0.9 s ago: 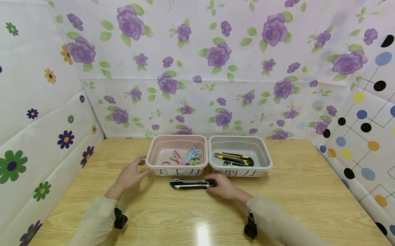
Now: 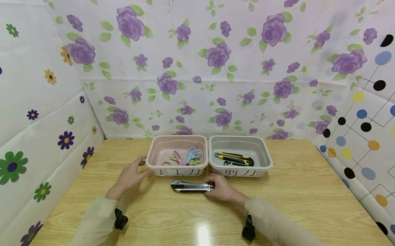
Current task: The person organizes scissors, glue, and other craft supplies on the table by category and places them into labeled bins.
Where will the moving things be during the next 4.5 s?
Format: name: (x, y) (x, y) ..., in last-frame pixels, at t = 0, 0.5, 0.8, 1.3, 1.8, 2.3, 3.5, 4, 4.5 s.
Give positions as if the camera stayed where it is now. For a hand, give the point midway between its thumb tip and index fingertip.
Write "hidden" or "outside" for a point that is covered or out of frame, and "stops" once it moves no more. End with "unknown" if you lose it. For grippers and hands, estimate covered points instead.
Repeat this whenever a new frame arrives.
black and white utility knife: (193, 187) (195, 188) (198, 188) (201, 188) (204, 188) (206, 184) (218, 164) (227, 156) (237, 150)
right hand: (201, 187) (201, 187) (203, 187) (206, 185) (208, 184) (210, 180) (223, 162) (232, 154) (242, 147)

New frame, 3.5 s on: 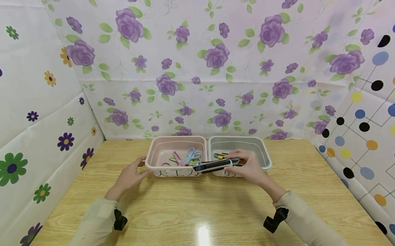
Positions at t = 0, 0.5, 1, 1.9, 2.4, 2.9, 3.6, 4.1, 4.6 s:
black and white utility knife: (217, 165) (226, 156) (236, 150) (237, 155) (234, 159) (233, 159) (234, 160) (235, 160) (232, 163)
right hand: (222, 162) (231, 154) (241, 148) (238, 152) (233, 155) (235, 155) (239, 157) stops

